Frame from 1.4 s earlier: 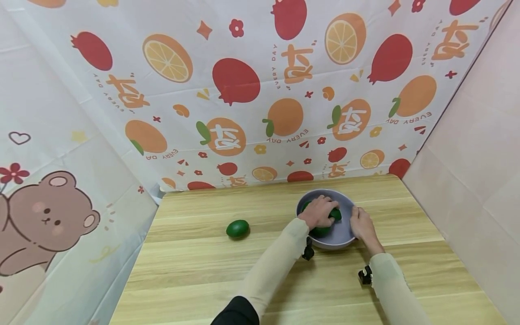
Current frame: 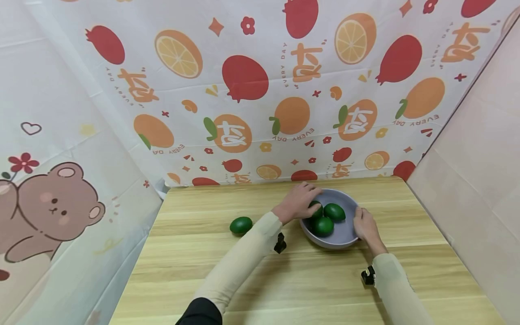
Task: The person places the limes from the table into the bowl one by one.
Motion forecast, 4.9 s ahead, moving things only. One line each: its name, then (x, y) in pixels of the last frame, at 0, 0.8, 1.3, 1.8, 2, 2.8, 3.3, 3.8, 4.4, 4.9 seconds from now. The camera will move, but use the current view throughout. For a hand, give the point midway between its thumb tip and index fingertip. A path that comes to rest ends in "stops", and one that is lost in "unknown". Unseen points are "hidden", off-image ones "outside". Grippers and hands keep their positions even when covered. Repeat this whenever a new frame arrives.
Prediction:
green lime: (241, 226) (241, 226) hidden hidden hidden (243, 224) (243, 224) (243, 226) (245, 222) (252, 215)
left hand: (309, 199) (285, 207) (270, 210) (256, 214) (249, 216) (237, 222) (236, 224) (236, 226) (239, 222) (246, 216)

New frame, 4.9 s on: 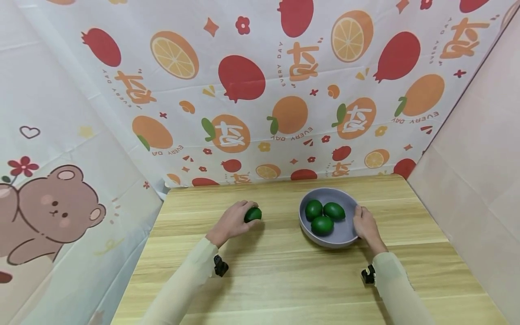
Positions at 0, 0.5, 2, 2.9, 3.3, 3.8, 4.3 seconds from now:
green lime: (251, 215) (265, 207) (329, 212) (345, 225) (345, 229) stops
left hand: (245, 215) (259, 206) (322, 211) (338, 225) stops

